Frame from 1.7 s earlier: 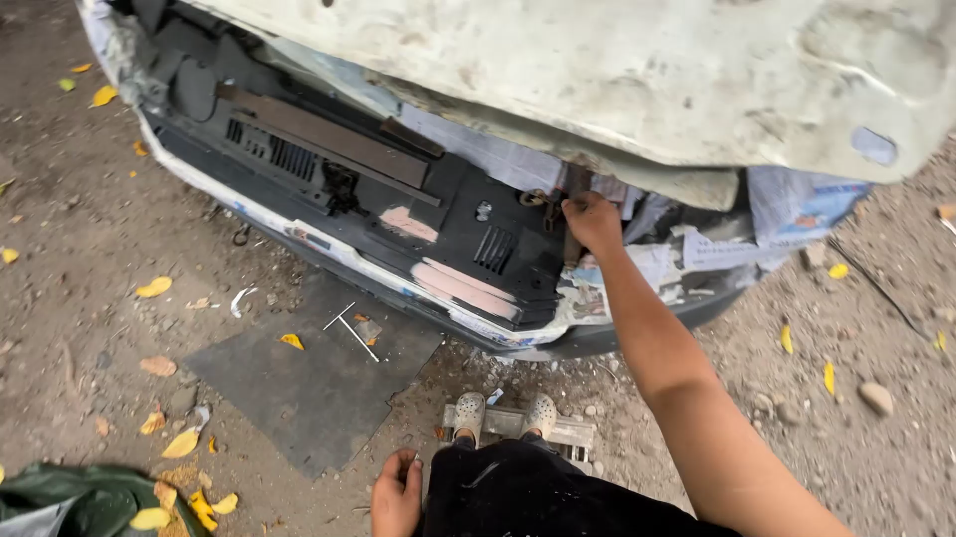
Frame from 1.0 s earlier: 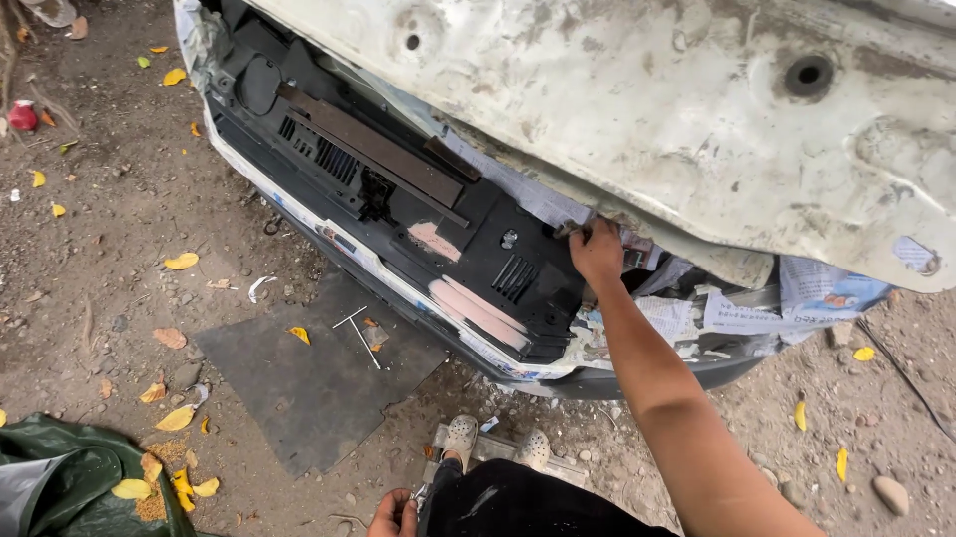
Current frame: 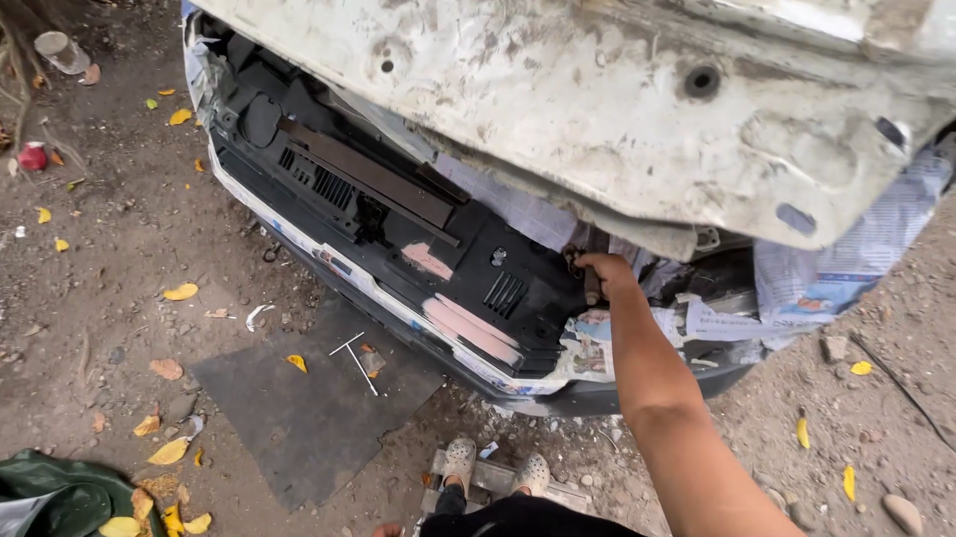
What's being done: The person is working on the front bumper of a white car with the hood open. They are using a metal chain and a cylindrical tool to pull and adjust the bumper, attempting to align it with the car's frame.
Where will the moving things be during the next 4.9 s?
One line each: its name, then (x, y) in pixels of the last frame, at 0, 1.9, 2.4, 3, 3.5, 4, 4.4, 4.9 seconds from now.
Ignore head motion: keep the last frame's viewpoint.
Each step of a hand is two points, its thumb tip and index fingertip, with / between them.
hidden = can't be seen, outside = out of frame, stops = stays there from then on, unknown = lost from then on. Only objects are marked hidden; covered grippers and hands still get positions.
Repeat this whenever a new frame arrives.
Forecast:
rusty chain with cylindrical metal puller: (587, 274) outside (610, 485) (571, 438) (609, 415) (567, 398) (665, 369) (626, 396)
small brass bolt: hidden hidden hidden (561, 364) (587, 410) (566, 383) (616, 359) (602, 382)
right hand: (576, 260)/(587, 264) (614, 456)/(548, 422) (630, 407)/(582, 401) (553, 481)/(538, 515) unknown

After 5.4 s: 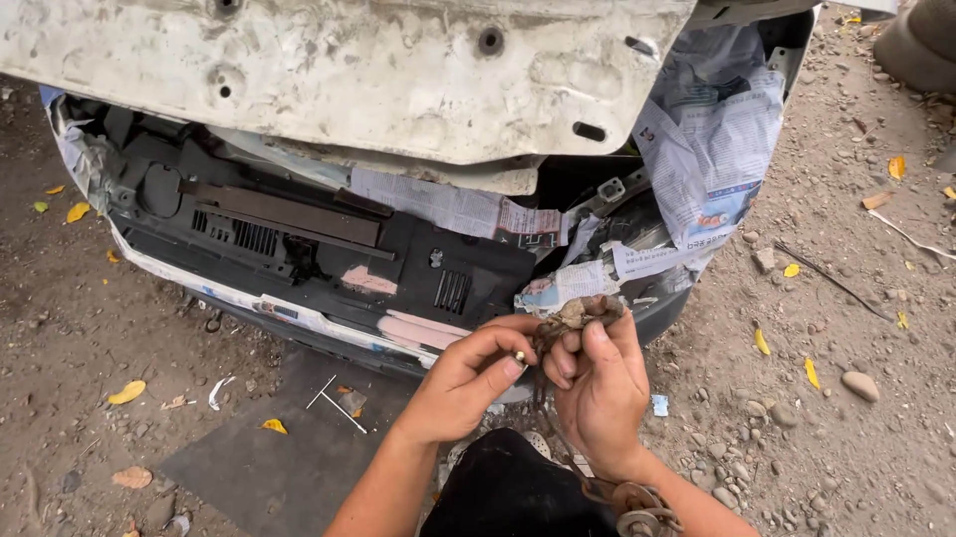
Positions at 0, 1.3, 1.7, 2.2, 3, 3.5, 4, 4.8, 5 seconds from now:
rusty chain with cylindrical metal puller: (565, 433) (608, 401) (632, 445) (637, 419) (533, 320) (536, 340) (539, 331) (538, 331) (538, 347)
small brass bolt: (520, 358) hidden hidden hidden (515, 301) (527, 305) (569, 261) hidden hidden
left hand: (519, 361)/(529, 359) (535, 402)/(544, 402) (612, 471)/(629, 466) (569, 406)/(581, 417) (509, 310)/(534, 316) (521, 308)/(547, 308) (529, 306)/(533, 262) (524, 299)/(555, 289) (521, 300)/(553, 290)
right hand: (598, 327)/(591, 309) (647, 299)/(617, 270) (793, 416)/(766, 364) (795, 338)/(723, 305) (566, 259)/(555, 269) (546, 317)/(528, 315) (587, 258)/(576, 244) (572, 131)/(580, 96) (572, 123)/(580, 96)

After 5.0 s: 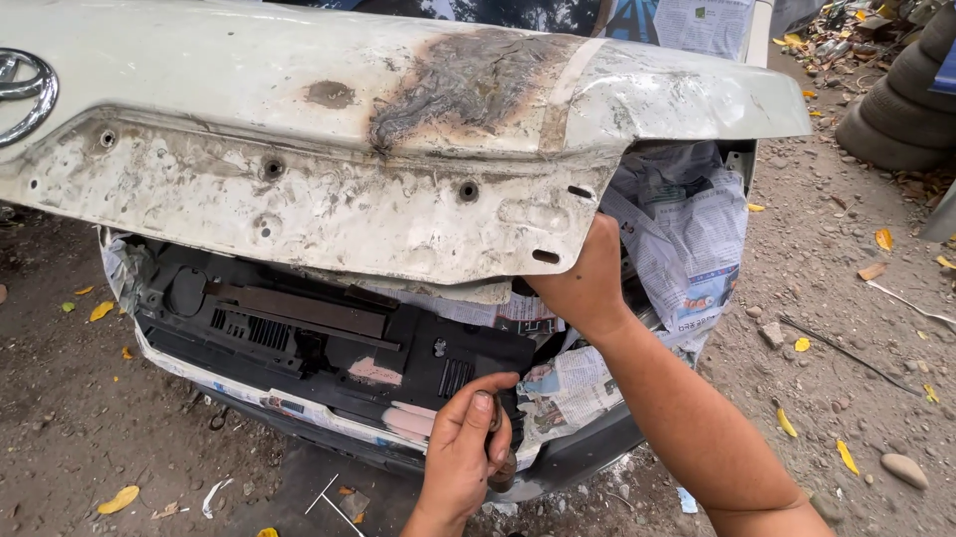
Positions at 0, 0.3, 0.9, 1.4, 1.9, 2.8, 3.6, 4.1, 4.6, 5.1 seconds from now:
rusty chain with cylindrical metal puller: (500, 440) (496, 434) (479, 389) (464, 350) (473, 375) (509, 422) (514, 461) (520, 457) (525, 468) (576, 465)
left hand: (483, 392)/(516, 382) (485, 389)/(518, 384) (467, 400)/(480, 390) (468, 357)/(475, 330) (463, 327)/(490, 332) (457, 296)/(488, 311) (445, 254)/(489, 267) (479, 255)/(519, 258) (453, 269)/(486, 270) (486, 293)/(495, 287)
right hand: (509, 239)/(514, 217) (515, 246)/(515, 220) (474, 399)/(476, 359) (496, 273)/(494, 261) (495, 303)/(484, 293) (512, 474)/(529, 473) (514, 509)/(531, 514) (516, 506)/(531, 511) (536, 527)/(545, 526) outside

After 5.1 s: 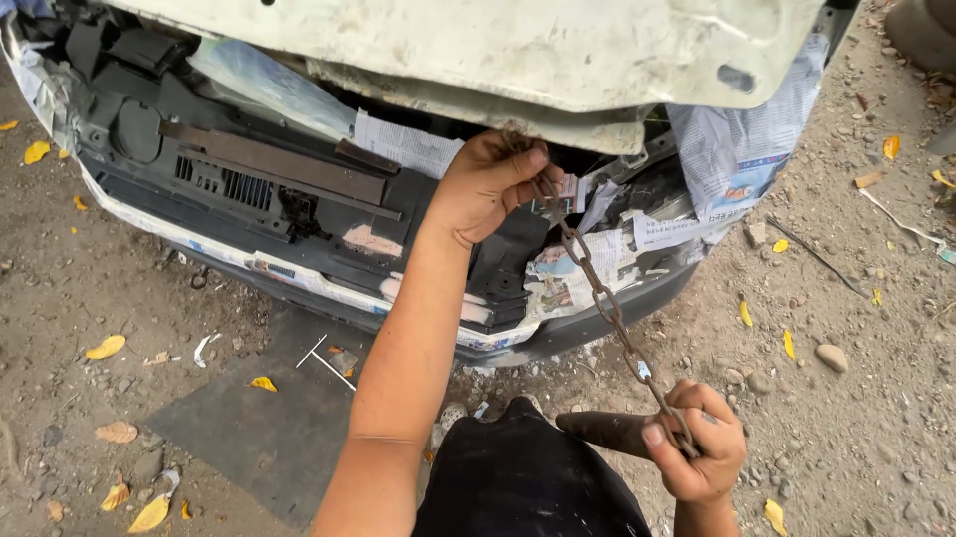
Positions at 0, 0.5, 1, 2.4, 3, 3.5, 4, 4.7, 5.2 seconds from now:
rusty chain with cylindrical metal puller: (630, 351) (624, 350) (629, 337) (598, 343) (458, 375) (525, 341) (532, 367) (473, 385) (471, 367)
left hand: (534, 152)/(543, 146) (505, 138)/(513, 142) (520, 132)/(518, 98) (545, 105)/(541, 114) (486, 121)/(496, 110) (492, 117)/(501, 105) (466, 118)/(462, 103) (377, 133)/(396, 83) unknown
right hand: (645, 428)/(661, 430) (655, 422)/(668, 425) (649, 399)/(666, 402) (607, 423)/(626, 418) (461, 517)/(463, 492) (536, 374)/(516, 384) (539, 406)/(466, 408) unknown

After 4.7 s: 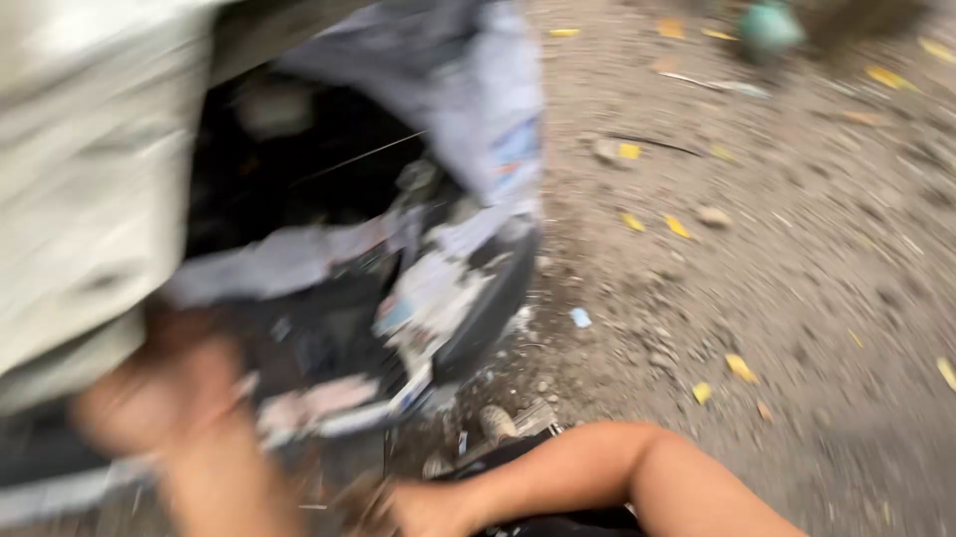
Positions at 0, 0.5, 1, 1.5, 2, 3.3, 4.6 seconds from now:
rusty chain with cylindrical metal puller: (356, 504) (342, 491) (328, 477) (350, 459) (321, 449) (326, 462) (329, 464)

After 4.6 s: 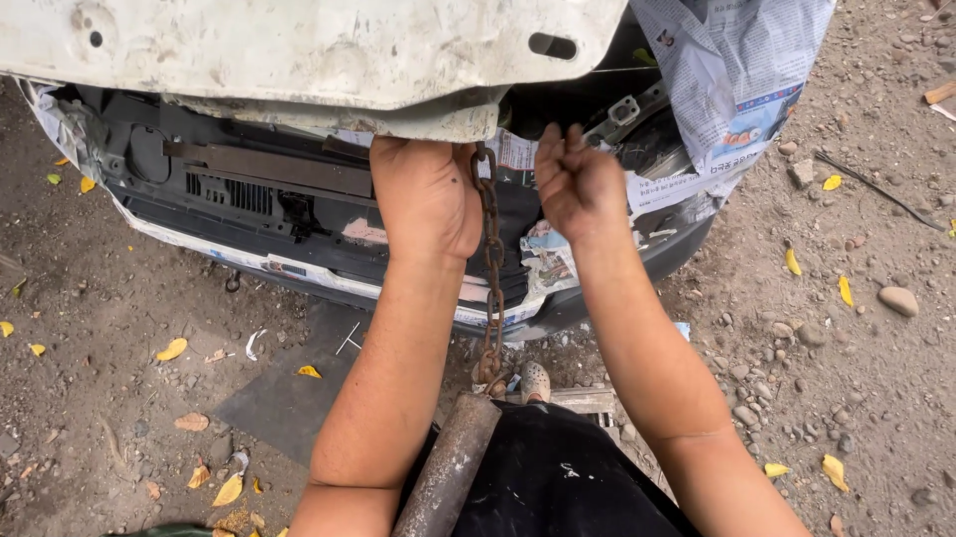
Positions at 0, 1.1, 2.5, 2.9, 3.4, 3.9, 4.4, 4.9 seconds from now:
rusty chain with cylindrical metal puller: (488, 365) (496, 372) (475, 368) (480, 361) (484, 373) stops
left hand: (454, 110)/(444, 85) (464, 109)/(445, 84) (475, 89)/(477, 85) (472, 92)/(465, 81) (471, 97)/(453, 75) (491, 115)/(466, 101) (467, 112)/(468, 115) (456, 114)/(453, 119)
right hand: (572, 146)/(569, 122) (512, 92)/(509, 91) (513, 87)/(513, 95) (515, 81)/(512, 97) (508, 80)/(508, 91) (496, 84)/(485, 61) (495, 92)/(493, 51) (495, 85)/(491, 62)

